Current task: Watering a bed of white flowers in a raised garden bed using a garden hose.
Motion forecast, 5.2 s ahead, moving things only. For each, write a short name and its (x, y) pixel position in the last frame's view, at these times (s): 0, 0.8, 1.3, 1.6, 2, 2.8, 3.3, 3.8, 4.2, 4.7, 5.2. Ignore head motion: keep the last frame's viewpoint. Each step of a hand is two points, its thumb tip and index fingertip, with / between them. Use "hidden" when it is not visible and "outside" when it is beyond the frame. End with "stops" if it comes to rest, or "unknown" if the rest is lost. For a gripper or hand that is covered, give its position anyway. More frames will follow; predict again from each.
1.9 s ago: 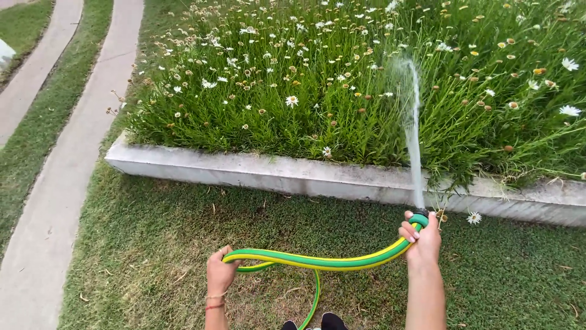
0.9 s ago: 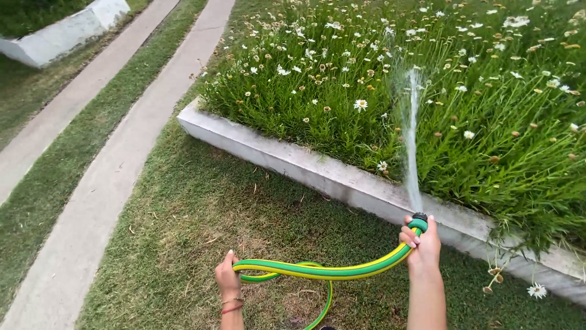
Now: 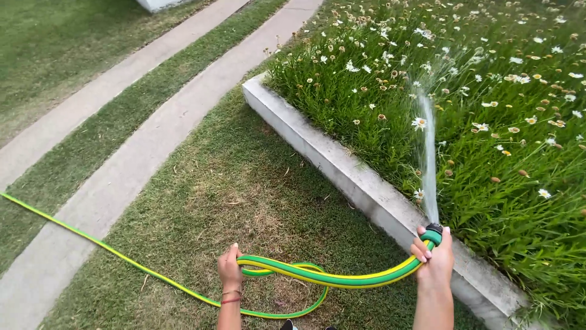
green and yellow garden hose with nozzle: (341, 281) (358, 298) (375, 310) (376, 313) (371, 315) (299, 279) (265, 255) (255, 258) (253, 259) (263, 273) (302, 286)
left hand: (235, 244)/(246, 260) (243, 268)/(250, 287) (250, 280)/(259, 299) (251, 283)/(259, 302) (244, 282)/(253, 301) (199, 242)/(205, 259) (174, 227)/(181, 243) (179, 229)/(186, 244) (177, 228)/(184, 244) (195, 229)/(202, 248) (230, 230)/(234, 248)
right hand: (445, 226)/(429, 229) (451, 234)/(435, 240) (476, 240)/(461, 245) (480, 244)/(466, 248) (476, 244)/(458, 242) (395, 216)/(381, 220) (350, 210)/(335, 213) (342, 199)/(324, 201) (341, 206)/(326, 208) (349, 213)/(341, 216) (401, 226)/(390, 230)

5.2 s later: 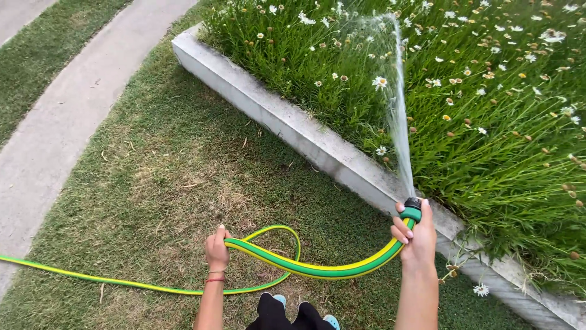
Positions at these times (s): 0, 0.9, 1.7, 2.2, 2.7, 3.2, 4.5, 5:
green and yellow garden hose with nozzle: (326, 272) (416, 312) (443, 320) (432, 317) (396, 292) (370, 271) (331, 273) (331, 275)
left hand: (221, 226)/(231, 246) (287, 255)/(297, 272) (295, 268)/(306, 285) (292, 270)/(302, 285) (273, 252)/(283, 266) (260, 231)/(269, 246) (243, 208)/(247, 226) (243, 214)/(247, 231)
right hand: (423, 199)/(411, 203) (528, 232)/(515, 238) (563, 237)/(543, 237) (548, 231)/(531, 228) (499, 207)/(484, 205) (474, 195)/(461, 192) (441, 221)/(423, 224) (442, 230)/(425, 231)

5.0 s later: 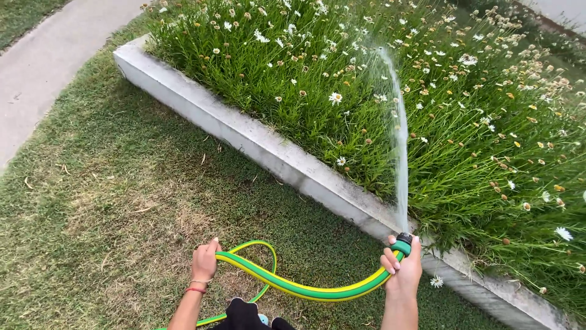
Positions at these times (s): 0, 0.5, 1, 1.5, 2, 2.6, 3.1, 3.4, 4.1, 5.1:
green and yellow garden hose with nozzle: (317, 293) (310, 304) (307, 309) (301, 314) (293, 323) (292, 328) outside (308, 329) (321, 319) (326, 325)
left hand: (216, 239)/(222, 257) (213, 239)/(219, 256) (213, 238)/(218, 256) (208, 239)/(213, 258) (205, 239)/(212, 260) (205, 241)/(210, 262) (211, 241)/(216, 262) (214, 243)/(218, 264) (223, 243)/(227, 263) (229, 246)/(233, 266)
right hand: (415, 237)/(401, 239) (404, 242)/(393, 244) (399, 251)/(387, 251) (392, 259)/(378, 258) (379, 267)/(368, 268) (373, 275)/(360, 270) (403, 278)/(390, 280) (414, 280)/(401, 279) (441, 277)/(428, 273) (444, 288)/(425, 285)

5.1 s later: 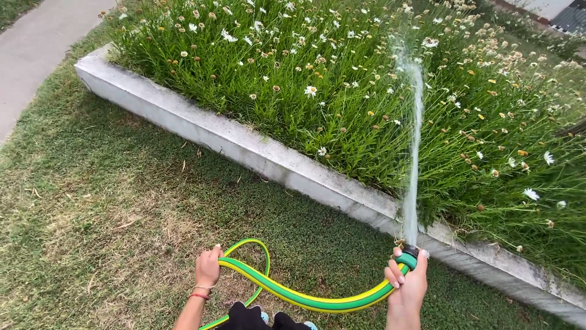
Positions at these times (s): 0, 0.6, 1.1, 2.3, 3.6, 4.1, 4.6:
green and yellow garden hose with nozzle: (320, 303) (320, 315) (339, 317) outside outside outside (341, 308)
left hand: (218, 245)/(224, 263) (226, 243)/(231, 262) (242, 250)/(244, 270) (324, 300)/(322, 322) (342, 310)/(335, 329) (333, 297)/(327, 315) (308, 267)/(301, 284)
right hand: (423, 250)/(407, 250) (437, 279)/(424, 279) (466, 287)/(454, 286) outside outside outside outside

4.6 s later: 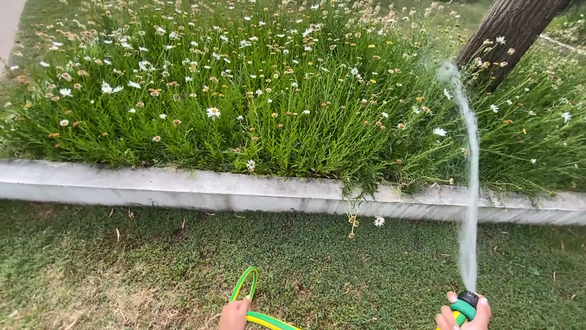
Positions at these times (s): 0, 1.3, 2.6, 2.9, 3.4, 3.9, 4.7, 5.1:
green and yellow garden hose with nozzle: (282, 325) outside outside outside outside outside (358, 257) (341, 243)
left hand: (250, 295)/(246, 315) (202, 301)/(197, 322) (245, 313)/outside (265, 318)/outside (289, 318)/outside (293, 278)/(291, 298) (280, 228)/(276, 243) (265, 223)/(260, 238)
right hand: (484, 298)/(470, 302) (406, 308)/(384, 313) (451, 302)/(434, 307) (486, 317)/(464, 319) outside (555, 318)/(539, 317) (469, 215)/(463, 213) (432, 191)/(427, 190)

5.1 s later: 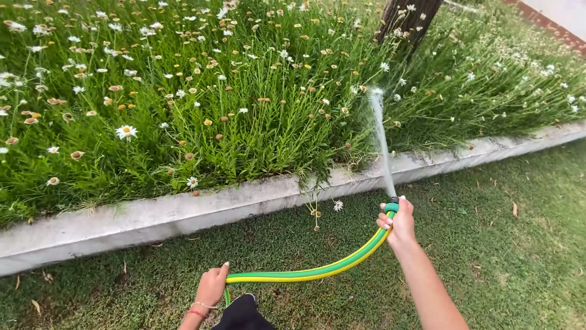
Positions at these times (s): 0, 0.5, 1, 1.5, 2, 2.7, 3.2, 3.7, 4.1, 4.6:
green and yellow garden hose with nozzle: (320, 271) (288, 263) (266, 265) (261, 276) (265, 280) (255, 284) (247, 290) (248, 288) (263, 280) (289, 262)
left hand: (229, 264)/(228, 284) (203, 267)/(202, 287) (182, 276)/(185, 294) (173, 287)/(184, 303) (177, 287)/(183, 308) (163, 300)/(167, 319) (152, 315)/outside (154, 310)/(159, 328) (170, 299)/(177, 313) (193, 287)/(200, 304)
right hand: (401, 198)/(395, 197) (355, 178)/(349, 178) (325, 173)/(320, 177) (313, 177)/(308, 181) (317, 179)/(310, 183) (301, 182)/(297, 185) (293, 187)/(288, 190) (301, 180)/(296, 185) (318, 178)/(313, 182) (329, 165)/(325, 166)

